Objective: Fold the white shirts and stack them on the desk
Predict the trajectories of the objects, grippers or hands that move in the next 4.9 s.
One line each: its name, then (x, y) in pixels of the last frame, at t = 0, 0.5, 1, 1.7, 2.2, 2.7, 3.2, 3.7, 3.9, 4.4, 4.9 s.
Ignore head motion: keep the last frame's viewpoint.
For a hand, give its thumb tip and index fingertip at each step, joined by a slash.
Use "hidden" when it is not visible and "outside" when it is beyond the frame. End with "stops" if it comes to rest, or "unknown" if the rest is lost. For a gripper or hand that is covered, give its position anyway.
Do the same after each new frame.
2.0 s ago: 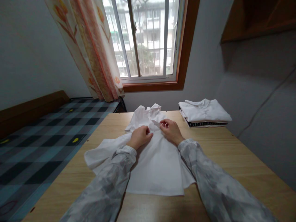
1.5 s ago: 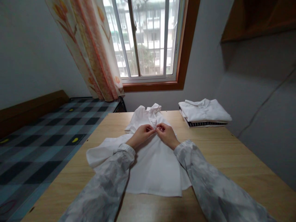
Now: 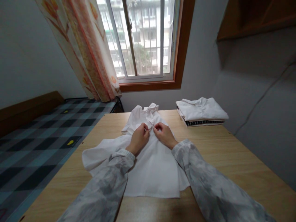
left hand: (147, 131)/(147, 131) (152, 133)/(151, 130) (153, 131)/(150, 134) (155, 130)/(152, 134) (153, 131)/(152, 132) (153, 130)/(152, 132) (153, 132)/(153, 133) (152, 132)/(152, 134) (152, 130)/(152, 132) stops

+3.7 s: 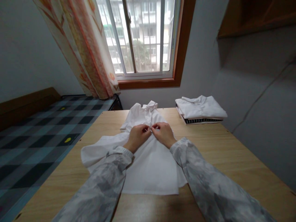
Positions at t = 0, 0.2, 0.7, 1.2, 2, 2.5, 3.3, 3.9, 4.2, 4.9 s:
white button-up shirt: (149, 144) (149, 144) (150, 143) (150, 144) (149, 143) (148, 145) (153, 129) stops
left hand: (150, 130)/(150, 131) (151, 128)/(151, 129) (152, 127)/(150, 130) (152, 128)/(150, 128) (150, 131)/(150, 133) (126, 151)/(122, 149) (155, 134)/(150, 135) (153, 132)/(154, 128) (154, 132)/(156, 129) (152, 132)/(151, 130)
right hand: (151, 128)/(152, 129) (151, 128)/(151, 129) (152, 129)/(152, 131) (153, 129)/(152, 131) (165, 142)/(162, 134) (177, 149)/(175, 150) (169, 127)/(168, 127) (163, 129)/(163, 126) (163, 127)/(161, 127) (158, 128)/(155, 129)

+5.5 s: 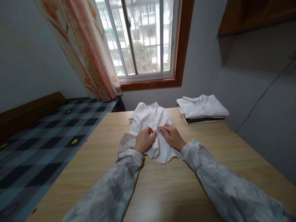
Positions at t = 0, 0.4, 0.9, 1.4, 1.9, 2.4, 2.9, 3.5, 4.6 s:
left hand: (155, 131)/(153, 134) (157, 134)/(155, 136) (155, 130)/(154, 131) (157, 131)/(154, 130) (154, 132)/(155, 131) (156, 131)/(157, 131) stops

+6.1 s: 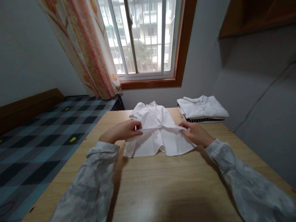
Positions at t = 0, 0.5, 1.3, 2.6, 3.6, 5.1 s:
left hand: (144, 134)/(140, 133) (159, 135)/(157, 141) (153, 127)/(150, 130) (164, 135)/(162, 134) (163, 134)/(159, 135) (161, 131)/(159, 133)
right hand: (181, 130)/(179, 129) (177, 134)/(175, 134) (177, 133)/(178, 133) (166, 129)/(164, 130) (162, 134)/(160, 132) (164, 139)/(158, 131)

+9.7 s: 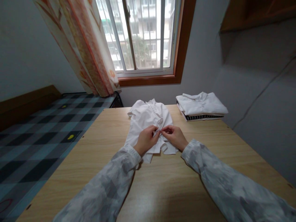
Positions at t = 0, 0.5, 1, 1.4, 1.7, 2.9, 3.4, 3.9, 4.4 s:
white button-up shirt: (152, 128) (152, 128) (151, 128) (152, 128) (152, 128) (153, 132) (150, 138) stops
left hand: (161, 132)/(160, 134) (160, 133)/(158, 134) (161, 132)/(161, 135) (161, 133)/(161, 136) (161, 130)/(161, 134) (127, 133)/(124, 135) (119, 142)/(116, 142) (154, 134)/(150, 124) (152, 136)/(151, 127)
right hand: (161, 132)/(161, 132) (161, 133)/(161, 134) (162, 133)/(161, 134) (162, 134)/(162, 135) (162, 130)/(162, 133) (180, 123)/(182, 126) (178, 133)/(180, 136) (169, 132)/(166, 123) (171, 128)/(170, 125)

